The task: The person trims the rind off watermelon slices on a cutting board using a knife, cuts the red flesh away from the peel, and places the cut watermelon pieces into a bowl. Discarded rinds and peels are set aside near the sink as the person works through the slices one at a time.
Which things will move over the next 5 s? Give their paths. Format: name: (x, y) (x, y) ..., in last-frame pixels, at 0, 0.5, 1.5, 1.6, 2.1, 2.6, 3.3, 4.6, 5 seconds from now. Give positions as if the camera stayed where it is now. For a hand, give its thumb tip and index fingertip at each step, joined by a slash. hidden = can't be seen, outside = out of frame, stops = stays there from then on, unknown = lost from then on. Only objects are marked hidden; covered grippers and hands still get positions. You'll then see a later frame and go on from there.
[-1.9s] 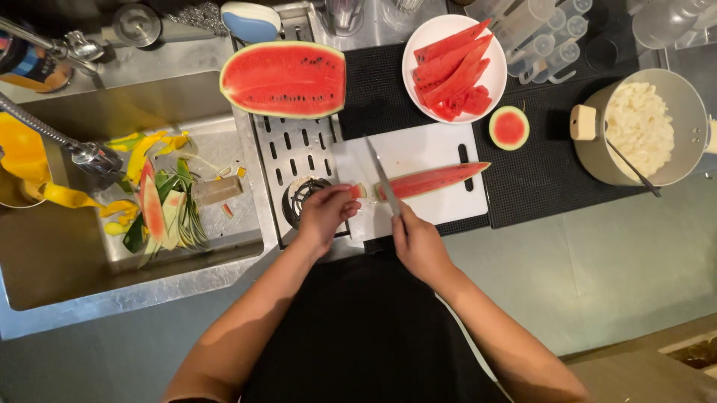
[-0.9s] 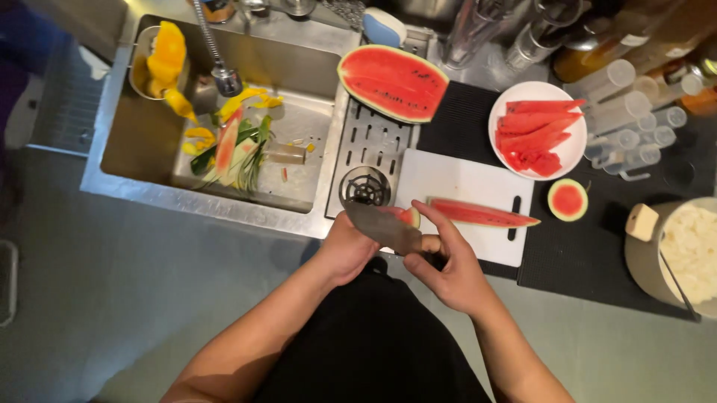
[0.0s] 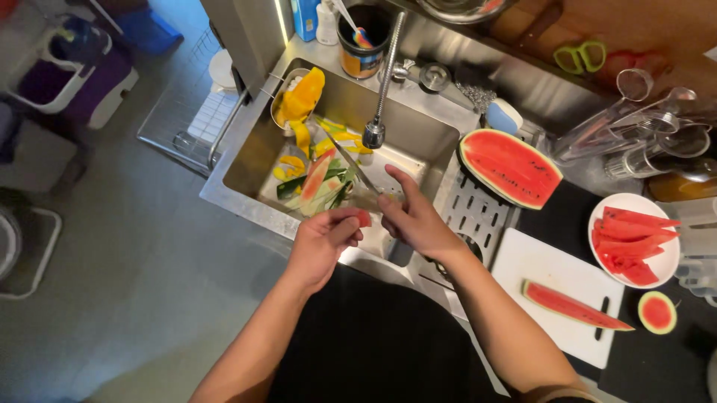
kitchen knife with black handle: (356, 170) (459, 226) (552, 303) (543, 301) (507, 283) (500, 282) (500, 282) (576, 301) (596, 336)
long watermelon slice with rind: (572, 308) (572, 308) (503, 266) (501, 268) (511, 268) (514, 267) (514, 268) (506, 266) (514, 263)
left hand: (356, 225)/(363, 217) (439, 379)/(440, 381) (474, 270)/(475, 250) (472, 269)/(474, 248) (469, 262)/(467, 247) (474, 267)/(471, 251) (474, 266)/(472, 251) (481, 274)/(485, 248) (488, 263)/(488, 242)
right hand: (380, 204)/(385, 170) (445, 256)/(460, 254) (543, 334)/(548, 324) (536, 334)/(544, 323) (505, 320)/(513, 307) (500, 317)/(506, 306) (500, 319)/(506, 308) (561, 333)/(553, 330) (596, 351)/(579, 352)

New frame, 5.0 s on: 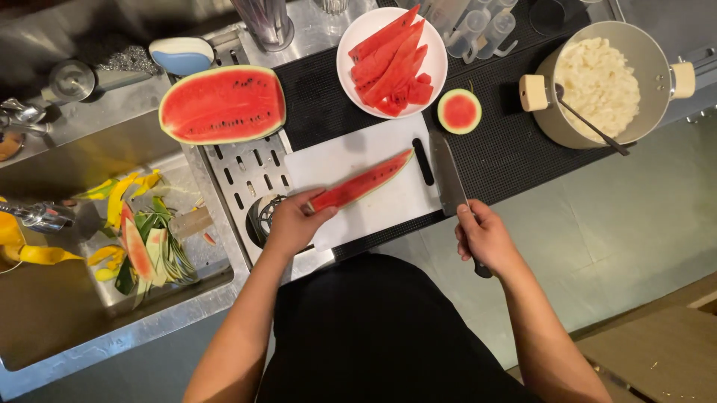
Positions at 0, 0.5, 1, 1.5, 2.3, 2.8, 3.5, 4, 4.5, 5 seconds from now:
kitchen knife with black handle: (455, 190) (429, 196) (425, 190) (418, 189) (409, 200) (415, 212) (422, 217) (415, 213) (390, 212) (375, 212)
long watermelon slice with rind: (360, 185) (347, 184) (349, 191) (351, 195) (354, 198) (365, 206) (381, 203) (379, 198) stops
left hand: (333, 211)/(323, 190) (319, 196)/(309, 184) (322, 207)/(309, 191) (326, 214)/(314, 200) (329, 218)/(320, 202) (337, 225)/(330, 206) (347, 225)/(342, 204) (349, 223)/(343, 201) (349, 223)/(343, 202) (334, 222)/(330, 204)
right hand: (462, 204)/(455, 213) (441, 210)/(437, 224) (437, 203)/(435, 217) (432, 203)/(434, 219) (422, 204)/(422, 220) (427, 218)/(424, 234) (443, 242)/(430, 246) (437, 232)/(423, 238) (413, 236)/(405, 247) (393, 234)/(383, 244)

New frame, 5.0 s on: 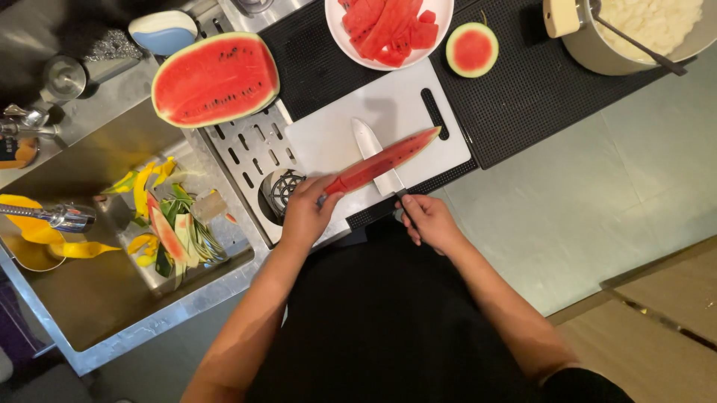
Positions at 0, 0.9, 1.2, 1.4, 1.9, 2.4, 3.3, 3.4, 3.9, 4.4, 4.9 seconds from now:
kitchen knife with black handle: (387, 177) (379, 185) (368, 186) (367, 188) (377, 193) (450, 167) (404, 166) (412, 170) (497, 155) (495, 143) (505, 139)
long watermelon slice with rind: (383, 161) (374, 164) (372, 161) (372, 160) (399, 160) (390, 164) stops
pointed wedge of red watermelon flesh: hidden hidden hidden hidden (378, 148) (384, 142) (407, 110) stops
small chunk of red watermelon flesh: hidden hidden hidden hidden hidden hidden (354, 128) (352, 128) (426, 187) hidden hidden
left hand: (342, 193)/(336, 174) (343, 196)/(338, 177) (344, 195)/(339, 176) (341, 194)/(337, 174) (358, 161)/(348, 145) (348, 155)/(341, 142) (345, 127)/(342, 114) (347, 125)/(344, 110) (406, 185)/(427, 156) outside/(578, 401) (438, 153)/(425, 124)
right hand: (408, 198)/(399, 209) (398, 210)/(391, 218) (385, 208)/(385, 223) (389, 209)/(382, 219) (397, 204)/(398, 224) (484, 211)/(482, 209) (432, 203)/(444, 203) (443, 207)/(452, 208) (521, 203)/(518, 195) (515, 191)/(518, 182) (522, 185)/(527, 174)

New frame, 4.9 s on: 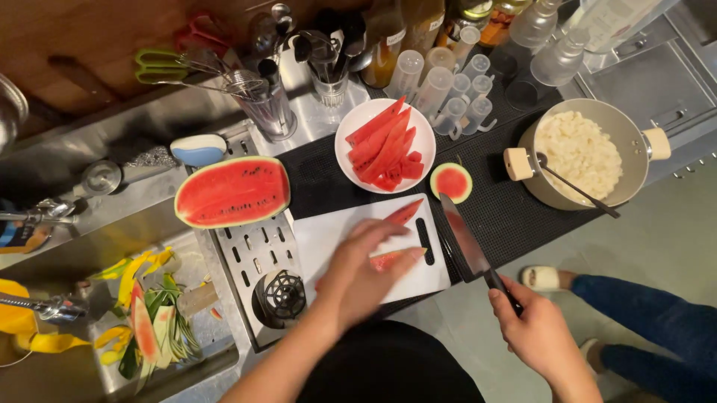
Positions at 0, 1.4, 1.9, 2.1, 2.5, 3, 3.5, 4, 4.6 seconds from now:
kitchen knife with black handle: (470, 249) (478, 255) (471, 257) (457, 253) (456, 257) (425, 266) (416, 279) (430, 272) (424, 275)
long watermelon slice with rind: (389, 260) (389, 260) (389, 260) (375, 260) (365, 265) (346, 259) (336, 258) stops
pointed wedge of red watermelon flesh: (402, 214) (387, 217) (400, 153) stops
left hand: (416, 257)/(405, 233) (381, 228)/(375, 221) (388, 180)/(372, 160) (350, 272)/(330, 240) (336, 292)/(327, 267) (317, 272)/(309, 254) (360, 273)/(359, 249) (360, 266)/(370, 245) (370, 266)/(391, 240)
right hand: (488, 289)/(492, 280) (496, 296)/(496, 288) (493, 301)/(494, 291) (477, 300)/(475, 288) (448, 302)/(448, 288) (438, 295)/(432, 297) (427, 295)/(423, 304) (439, 290)/(435, 302) (436, 292)/(431, 303)

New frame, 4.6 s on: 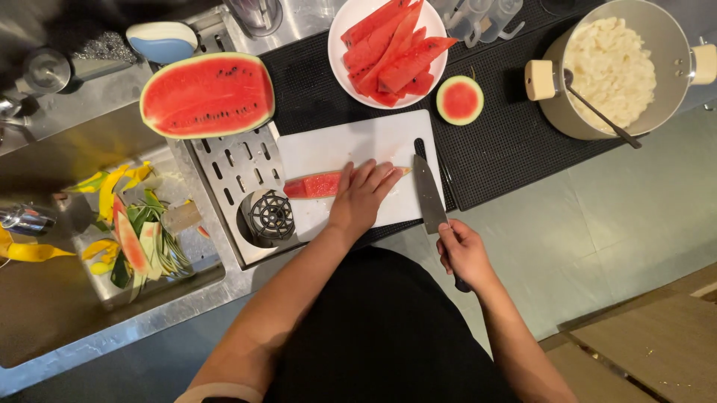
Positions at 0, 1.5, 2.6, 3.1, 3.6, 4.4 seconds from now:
kitchen knife with black handle: (431, 207) (419, 200) (420, 204) (423, 205) (416, 205) (411, 209)
long watermelon slice with rind: (339, 182) (341, 184) (347, 184) (350, 185) (349, 185) (359, 185)
left hand: (373, 195)/(397, 169) (374, 194)/(397, 172) (374, 193)/(390, 178) (374, 194)/(390, 180) (374, 195)/(391, 179) (361, 194)/(370, 175)
right hand: (442, 225)/(435, 236) (428, 213)/(422, 225) (434, 228)/(423, 230) (436, 228)/(426, 231) (428, 227)/(417, 233) (426, 236)/(413, 240)

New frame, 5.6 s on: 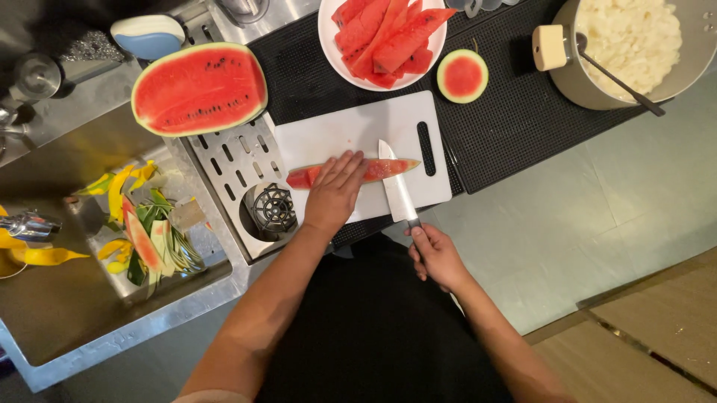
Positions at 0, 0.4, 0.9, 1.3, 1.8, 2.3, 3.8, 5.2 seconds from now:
kitchen knife with black handle: (399, 196) (404, 192) (402, 187) (392, 190) (392, 190) (387, 194) (376, 202) (414, 205)
long watermelon slice with rind: (353, 172) (364, 170) (372, 173) (372, 171) (374, 173) (373, 175) (371, 185) (349, 147)
left hand: (358, 181)/(365, 161) (371, 180)/(374, 162) (359, 187)/(370, 163) (361, 184)/(370, 161) (351, 188)/(348, 162) (329, 192)/(328, 168) (327, 206)/(327, 184) (326, 197)/(313, 178)
right hand: (414, 227)/(403, 234) (421, 223)/(410, 231) (418, 218)/(407, 228) (408, 220)/(399, 230) (408, 220)/(400, 228) (404, 223)/(397, 233) (394, 229)/(388, 245) (429, 253)/(422, 251)

